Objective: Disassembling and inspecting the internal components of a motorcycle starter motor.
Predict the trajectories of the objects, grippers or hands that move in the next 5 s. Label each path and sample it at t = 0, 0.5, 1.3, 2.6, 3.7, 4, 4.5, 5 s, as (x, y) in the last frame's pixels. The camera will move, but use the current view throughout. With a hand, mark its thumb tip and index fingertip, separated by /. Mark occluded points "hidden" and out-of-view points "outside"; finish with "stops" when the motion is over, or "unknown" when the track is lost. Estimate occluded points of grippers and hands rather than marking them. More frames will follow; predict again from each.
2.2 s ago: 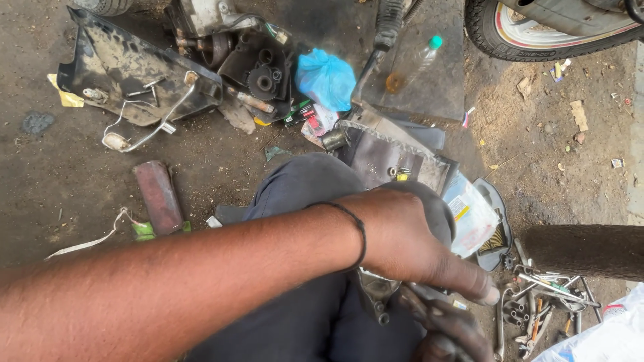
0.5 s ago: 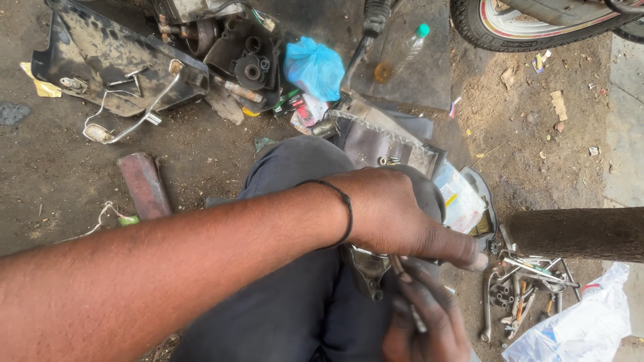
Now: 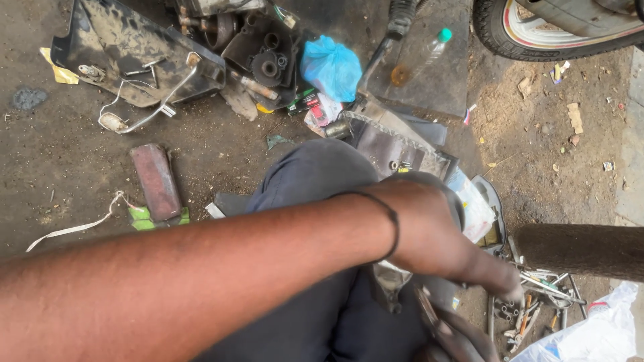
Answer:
starter motor armature with aluminium end housing: (390, 282) (483, 309) (425, 282) (448, 331) (447, 304) (443, 298) (444, 295) (430, 298)
small flat metal blade tool: (521, 310) (612, 318) (477, 303) (461, 278) (529, 308) (488, 273) (533, 289) (501, 302)
left hand: (513, 285)/(426, 258) (485, 300)/(418, 273) (365, 288)/(415, 232) outside/(470, 286) (405, 301)/(411, 265) (402, 291)/(410, 272) (391, 282)/(400, 266) (409, 331)/(404, 244)

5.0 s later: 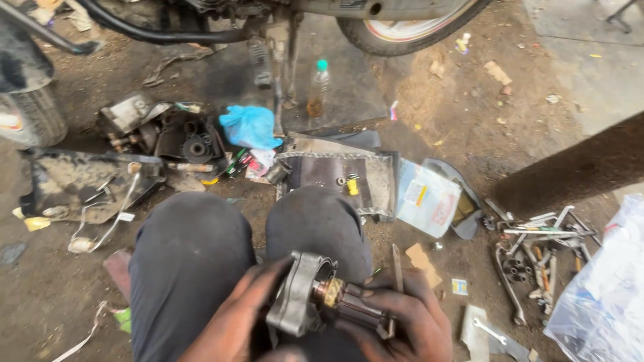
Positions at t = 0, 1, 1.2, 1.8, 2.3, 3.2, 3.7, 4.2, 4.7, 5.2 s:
starter motor armature with aluminium end housing: (314, 295) (297, 281) (296, 282) (303, 280) (299, 288) hidden hidden (272, 268) (277, 271) (283, 294)
small flat metal blade tool: (397, 269) (349, 246) (344, 244) (360, 211) (374, 184) (345, 189) stops
metal pliers: hidden hidden hidden hidden hidden (407, 299) (400, 305) (393, 286) (371, 216) (308, 269)
left hand: (290, 332)/(288, 256) (297, 315)/(286, 255) (294, 318)/(284, 253) (299, 308)/(280, 249) (298, 315)/(287, 260) unknown
right hand: (340, 325)/(369, 296) (307, 304)/(330, 262) (301, 304)/(324, 264) (428, 245)/(417, 206) (380, 217)/(354, 217) (379, 258)/(385, 252) (390, 332)/(408, 330) unknown

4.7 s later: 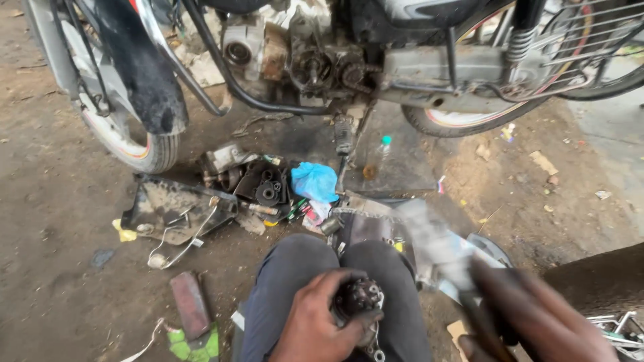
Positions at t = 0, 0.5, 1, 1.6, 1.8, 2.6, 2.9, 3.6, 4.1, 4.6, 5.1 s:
starter motor armature with aluminium end housing: (360, 302) (365, 322) (360, 306) (361, 299) (365, 307) (364, 297) (363, 293) (354, 305) (373, 312) (413, 308) (420, 319)
metal pliers: (451, 266) (395, 300) (451, 258) (422, 255) (435, 253) (391, 264) (398, 259) outside outside hidden hidden
left hand: (376, 316)/(359, 278) (368, 312)/(362, 274) (365, 319)/(370, 281) (373, 312)/(358, 269) (378, 309)/(359, 266) (383, 309)/(349, 272) (383, 306)/(343, 268) (366, 320)/(341, 280) (384, 320)/(363, 281) outside/(391, 263) outside/(397, 286)
right hand: (463, 342)/(455, 271) (452, 360)/(418, 287) (452, 346)/(448, 256) (435, 329)/(442, 248) (445, 325)/(445, 252) (438, 306)/(438, 270) (428, 318)/(424, 248) outside outside (439, 305)/(436, 273) (457, 297)/(435, 290)

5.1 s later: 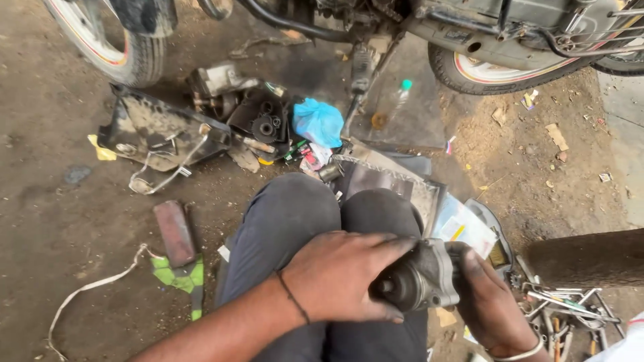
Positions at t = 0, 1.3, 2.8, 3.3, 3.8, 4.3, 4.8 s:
starter motor armature with aluminium end housing: (423, 275) (402, 283) (433, 264) (403, 284) (418, 272) (368, 256) (362, 260)
left hand: (394, 325)/(406, 239) (358, 301)/(347, 280) unknown
right hand: (464, 255)/(439, 246) (449, 261)/(430, 259) (513, 290)/(500, 276) (445, 271)/(436, 250) (442, 297)/(432, 256) (399, 256)/(392, 217) (371, 212)/(362, 197)

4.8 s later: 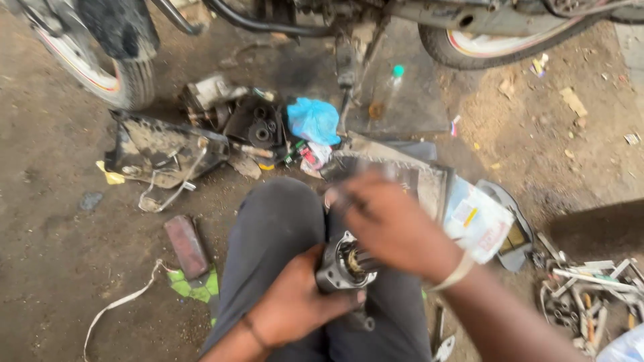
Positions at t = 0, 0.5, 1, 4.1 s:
starter motor armature with aluminium end housing: (347, 266) (352, 268) (361, 279) (342, 241)
left hand: (366, 299)/(365, 262) (366, 307)/(350, 260) (366, 311)/(348, 262) (360, 304)/(373, 269)
right hand: (349, 217)/(340, 201) (341, 193)/(331, 186) (378, 215)/(372, 211) (361, 202)/(357, 148)

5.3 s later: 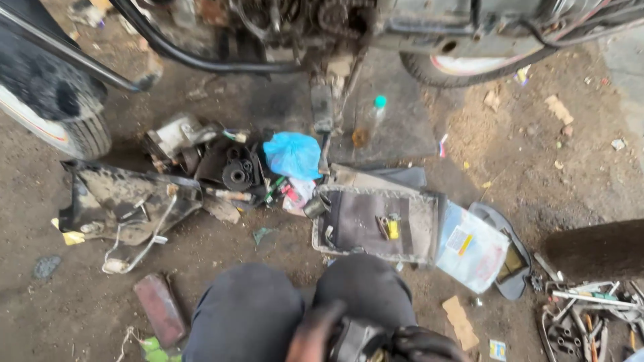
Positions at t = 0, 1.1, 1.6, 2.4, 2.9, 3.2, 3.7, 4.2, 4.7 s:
starter motor armature with aluminium end housing: (362, 344) hidden hidden (358, 313) (356, 303) (355, 298) (378, 295) (373, 312) (359, 335)
cylindrical starter motor casing: (316, 207) (339, 214) (433, 260) (456, 319) outside outside outside outside outside
right hand: (422, 353)/(417, 341) (339, 227)/(343, 216) (426, 281)/(448, 259) (434, 333)/(454, 301) outside/(551, 345) outside/(512, 343) outside/(547, 335) outside/(484, 304) outside/(406, 305)

